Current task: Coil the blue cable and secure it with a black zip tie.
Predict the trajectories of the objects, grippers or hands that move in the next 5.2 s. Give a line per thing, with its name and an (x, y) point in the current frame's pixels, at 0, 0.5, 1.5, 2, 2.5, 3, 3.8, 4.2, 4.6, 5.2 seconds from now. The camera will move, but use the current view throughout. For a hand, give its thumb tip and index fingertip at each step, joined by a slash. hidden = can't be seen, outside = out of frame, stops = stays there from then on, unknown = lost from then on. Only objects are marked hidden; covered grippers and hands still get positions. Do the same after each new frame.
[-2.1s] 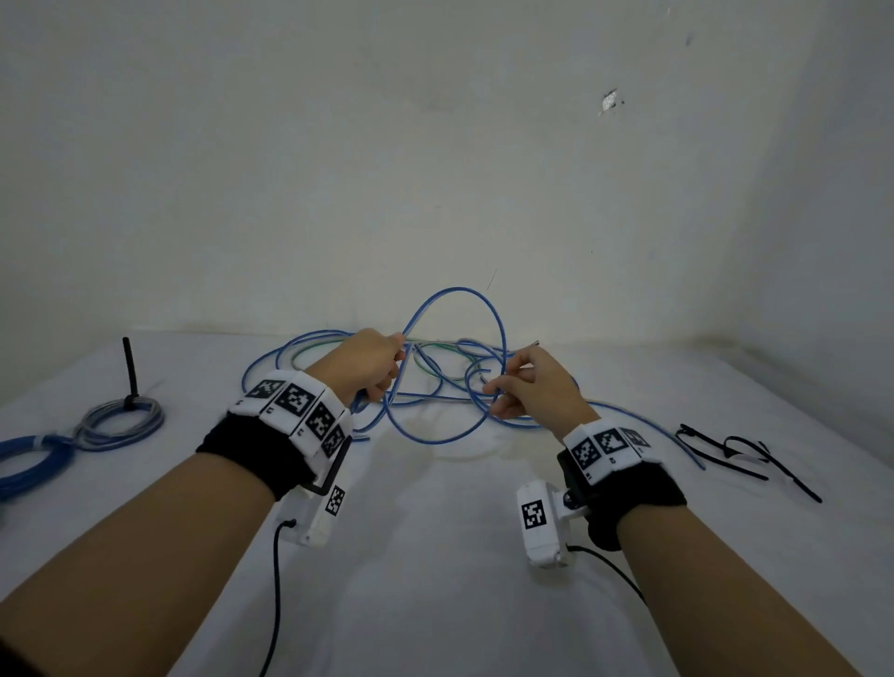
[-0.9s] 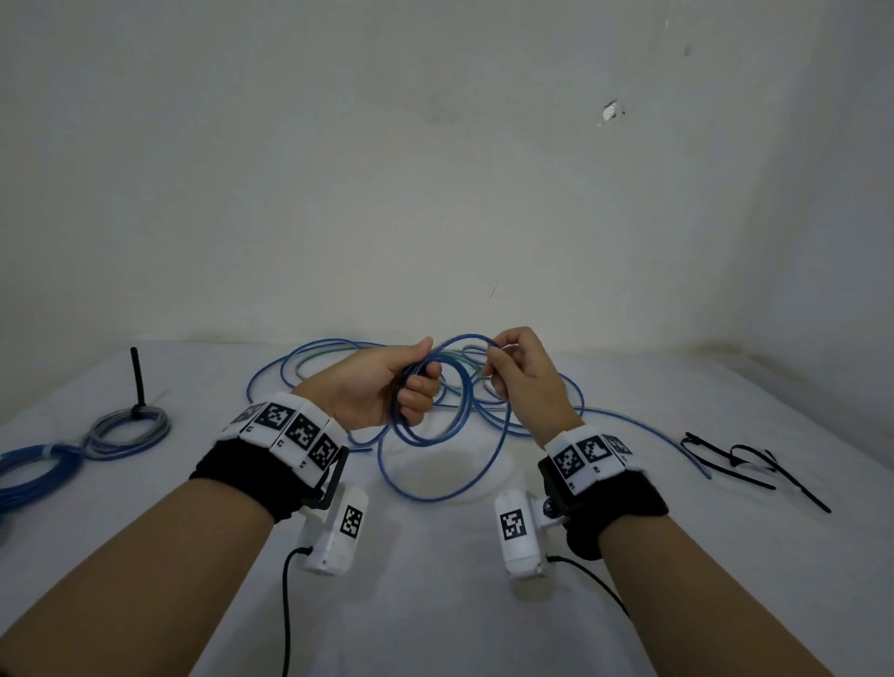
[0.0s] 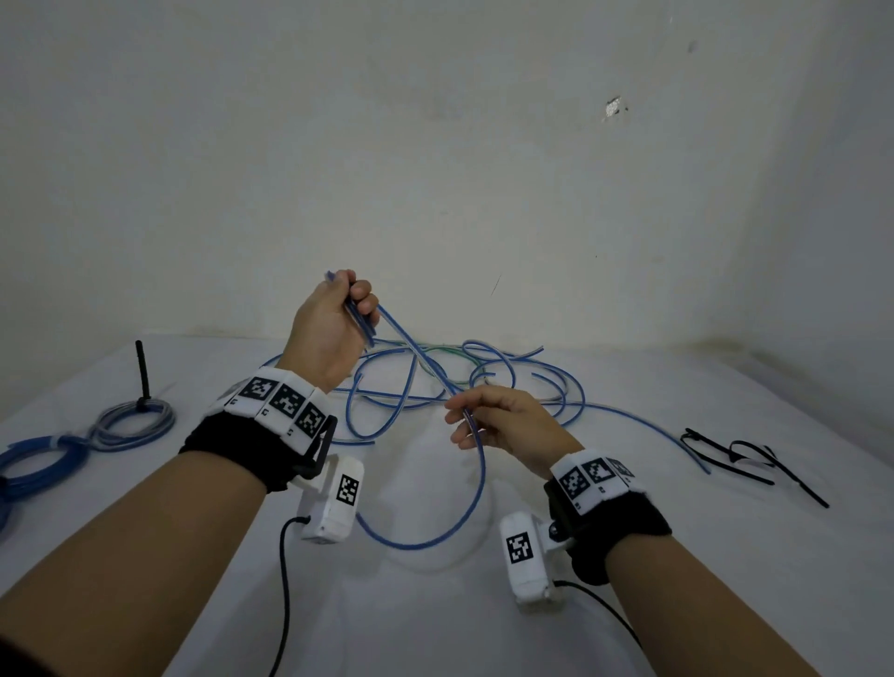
blue cable: (366, 324) (362, 333) (430, 374) (436, 363) (421, 342) (430, 337) (429, 412) (466, 356) (475, 352) (468, 365)
left hand: (342, 274)/(351, 281) (345, 292)/(353, 300) (418, 316)/(418, 354) (411, 314)/(416, 341) (384, 295)/(406, 317) (384, 288)/(413, 319) (403, 304)/(430, 366) (400, 309)/(394, 335) (418, 336)/(439, 345) (422, 338)/(445, 344)
right hand: (475, 416)/(447, 409) (467, 398)/(467, 396) (480, 338)/(461, 328) (472, 355)/(468, 361) (446, 388)/(442, 375) (433, 378)/(453, 376) (440, 371)/(442, 372) (505, 331)/(501, 336) (518, 329)/(514, 335) (495, 335)/(489, 336)

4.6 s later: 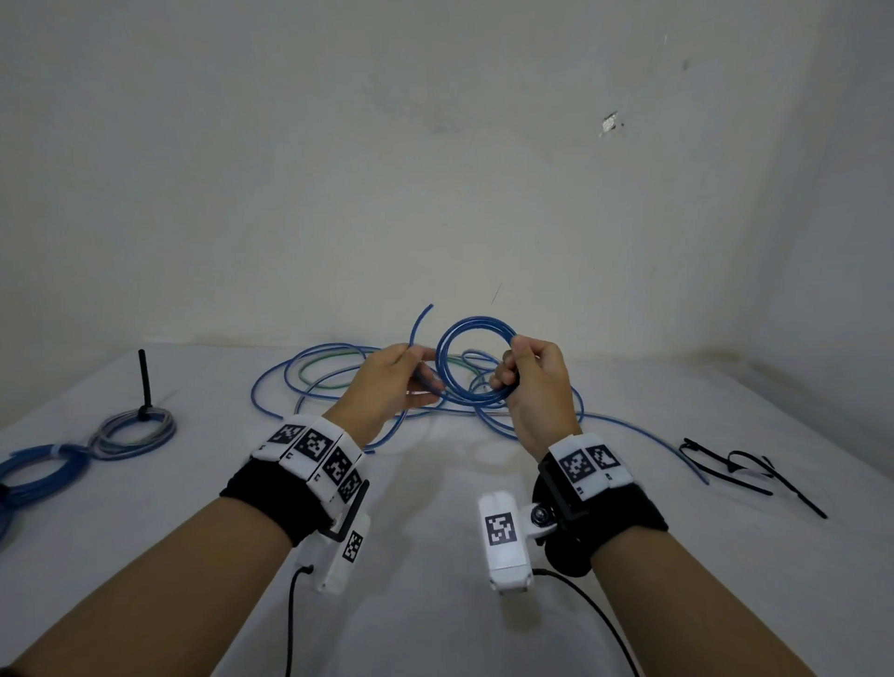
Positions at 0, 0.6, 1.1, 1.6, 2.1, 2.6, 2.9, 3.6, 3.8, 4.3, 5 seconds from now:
blue cable: (475, 362) (468, 374) (472, 393) (480, 403) (624, 427) (711, 434) (670, 390) (608, 384) (568, 387) (475, 405) (438, 400)
black zip tie: (725, 477) (725, 477) (725, 477) (725, 477) (725, 477) (725, 477) (728, 475) (652, 384) (628, 353) (559, 353) (509, 354)
left hand: (420, 346)/(440, 355) (423, 348)/(446, 354) (433, 362)/(457, 379) (461, 364)/(484, 350) (620, 377)/(626, 405) (697, 384)/(712, 407) (645, 353)/(663, 372) (585, 348)/(601, 369) (542, 348)/(559, 370) (455, 364)/(468, 387) (413, 359)/(429, 382)
right hand: (518, 340)/(514, 345) (495, 345)/(489, 346) (487, 358)/(475, 353) (495, 364)/(478, 359) (634, 377)/(626, 378) (726, 386)/(706, 385) (705, 452)/(706, 453) (677, 378)/(648, 363) (631, 359)/(621, 351) (540, 348)/(548, 354) (491, 375)/(479, 378)

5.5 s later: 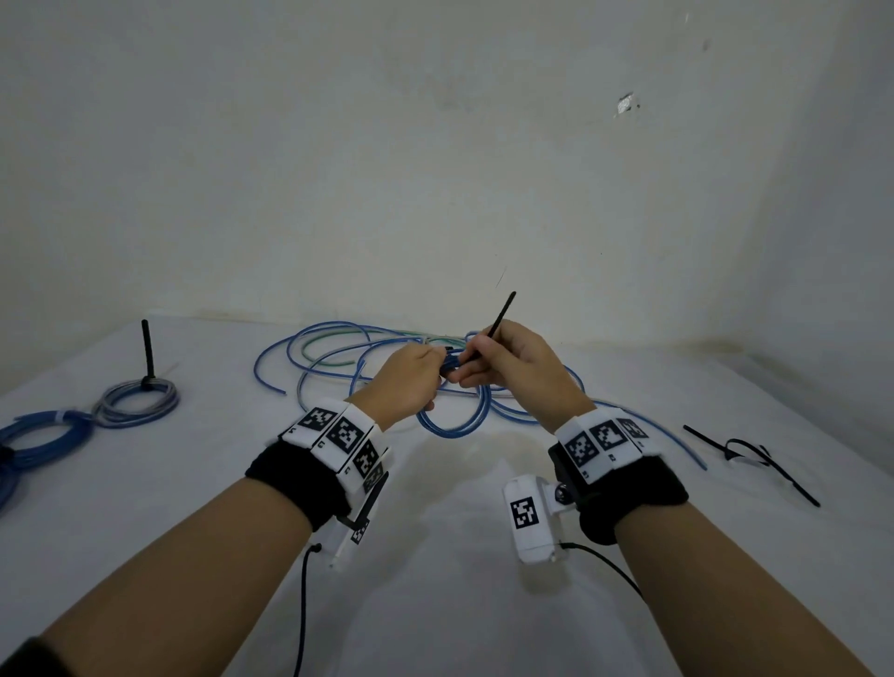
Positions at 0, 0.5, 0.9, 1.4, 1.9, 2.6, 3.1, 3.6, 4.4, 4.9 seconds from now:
blue cable: (453, 394) (453, 387) (456, 379) (449, 380) (446, 390) (448, 398) (444, 397) (450, 405) (459, 416) (453, 414)
black zip tie: (490, 332) (488, 321) (480, 337) (459, 358) (461, 360) (462, 359) (469, 356) (477, 350) (487, 358) (473, 352)
left hand: (438, 344)/(444, 374) (443, 341)/(456, 366) (449, 339)/(458, 342) (441, 334)/(449, 339) (443, 340)/(445, 353) (450, 347)/(448, 359) (455, 354)/(452, 361) (460, 357)/(458, 367) (466, 360)/(477, 360) (458, 355)/(465, 355)
right hand: (476, 338)/(467, 345) (488, 324)/(470, 339) (482, 327)/(474, 339) (465, 360)/(470, 368) (468, 353)/(471, 360) (470, 349)/(468, 359) (474, 343)/(463, 337) (481, 326)/(489, 325) (512, 326)/(509, 328) (470, 353)/(467, 362)

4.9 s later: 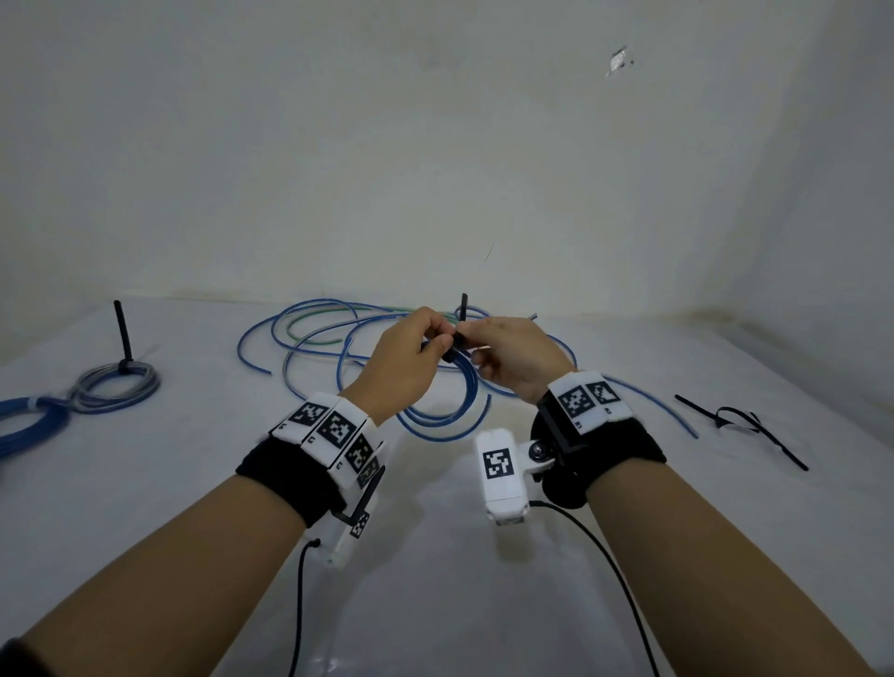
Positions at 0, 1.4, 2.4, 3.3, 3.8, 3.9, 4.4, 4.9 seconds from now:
blue cable: (441, 389) (438, 351) (436, 351) (445, 359) (446, 356) (447, 359) (436, 357) (438, 358)
black zip tie: (461, 325) (419, 293) (434, 294) (445, 308) (450, 304) (448, 308) (443, 302) (453, 298)
left hand: (445, 329)/(452, 329) (420, 305)/(418, 297) (423, 306)/(429, 299) (428, 317)/(439, 317) (435, 313)/(444, 306) (438, 317)/(444, 311) (428, 307)/(436, 303) (435, 315)/(445, 308)
right hand: (458, 326)/(455, 336) (480, 313)/(469, 311) (463, 319)/(462, 314) (468, 319)/(462, 319) (460, 312)/(462, 313) (460, 312)/(459, 314) (458, 327)/(455, 316) (460, 306)/(450, 312)

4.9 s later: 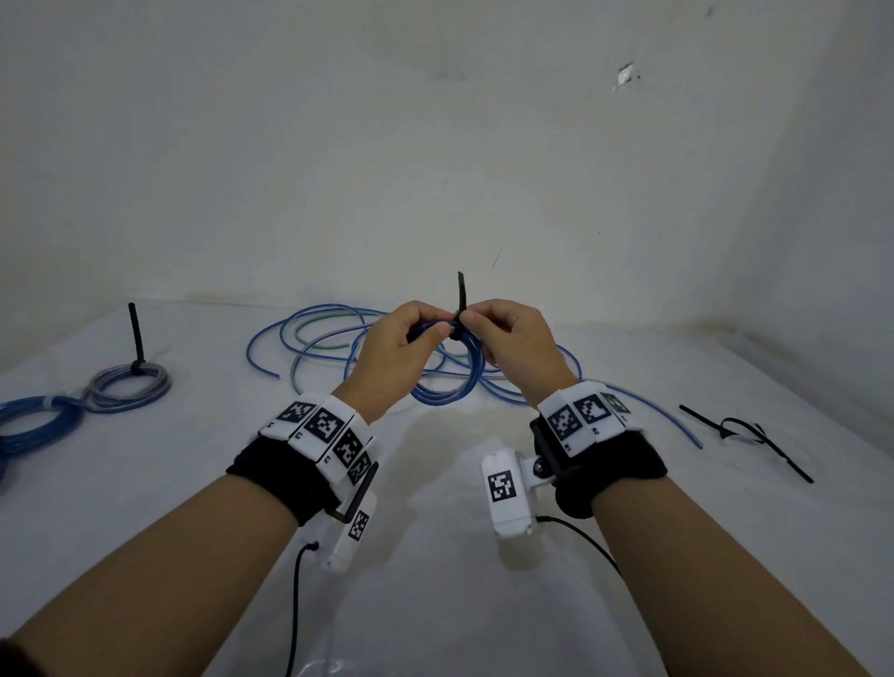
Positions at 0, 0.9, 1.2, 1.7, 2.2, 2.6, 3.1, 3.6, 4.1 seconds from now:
blue cable: (446, 364) (443, 363) (444, 363) (455, 359) (462, 363) (468, 370) (465, 359) (449, 341) (404, 324)
black zip tie: (461, 306) (454, 281) (459, 276) (472, 273) (479, 283) (481, 289) (477, 284) (447, 291) (413, 256)
left hand: (443, 322)/(453, 315) (436, 318)/(441, 314) (440, 319)/(447, 303) (448, 311)/(456, 305) (456, 317)/(472, 301) (461, 323)/(479, 311) (465, 315)/(474, 297) (441, 297)/(451, 282) (392, 267)/(392, 294)
right hand: (468, 313)/(458, 319) (450, 305)/(449, 305) (452, 300)/(455, 303) (459, 293)/(463, 294) (471, 296)/(469, 302) (473, 301)/(472, 307) (472, 294)/(468, 305) (477, 282)/(456, 316) (400, 296)/(393, 310)

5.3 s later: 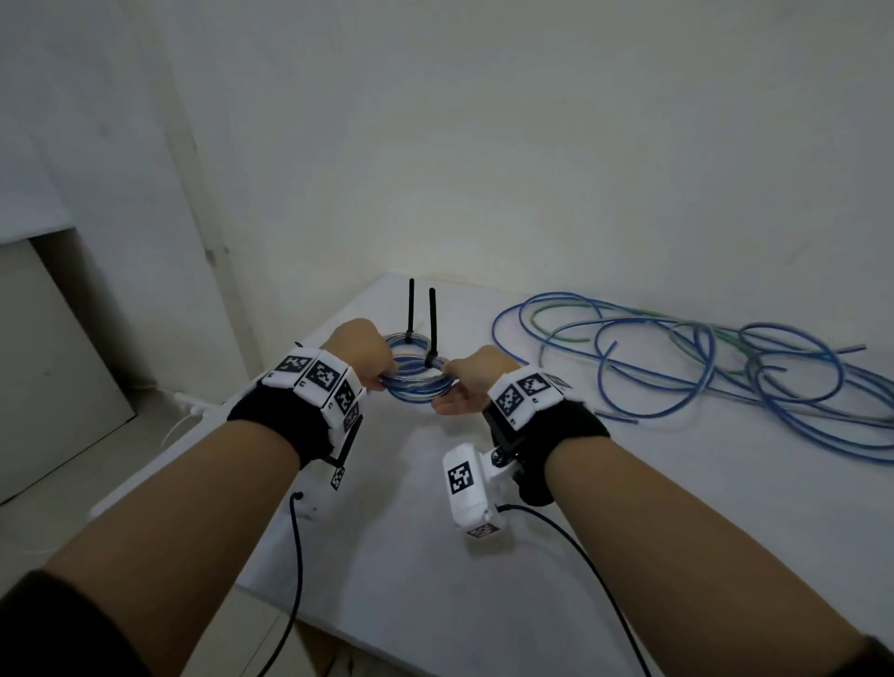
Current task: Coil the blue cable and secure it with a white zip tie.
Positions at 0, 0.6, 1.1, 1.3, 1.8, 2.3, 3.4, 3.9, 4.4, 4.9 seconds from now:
blue cable: (416, 381) (424, 398) stops
black zip tie: (433, 329) (430, 339) (428, 347) stops
blue cable: (654, 368) (654, 368) (654, 368) (654, 368) (805, 292) outside (761, 309) (792, 338) (765, 326) (766, 278)
left hand: (391, 366)/(388, 362) (474, 333)/(462, 344) (634, 366)/(652, 364) (680, 388)/(694, 377) (744, 327)/(752, 345) (863, 209)/outside (775, 296)/(769, 308) (783, 315)/(771, 338) (746, 297)/(764, 322) (751, 258)/(785, 267)
right hand: (442, 372)/(444, 379) (516, 350)/(519, 363) (700, 403)/(689, 393) (772, 425)/(750, 417) (870, 284)/(851, 291) outside (824, 349)/(826, 334) (810, 327)/(823, 331) (830, 317)/(801, 310) (802, 346)/(804, 327)

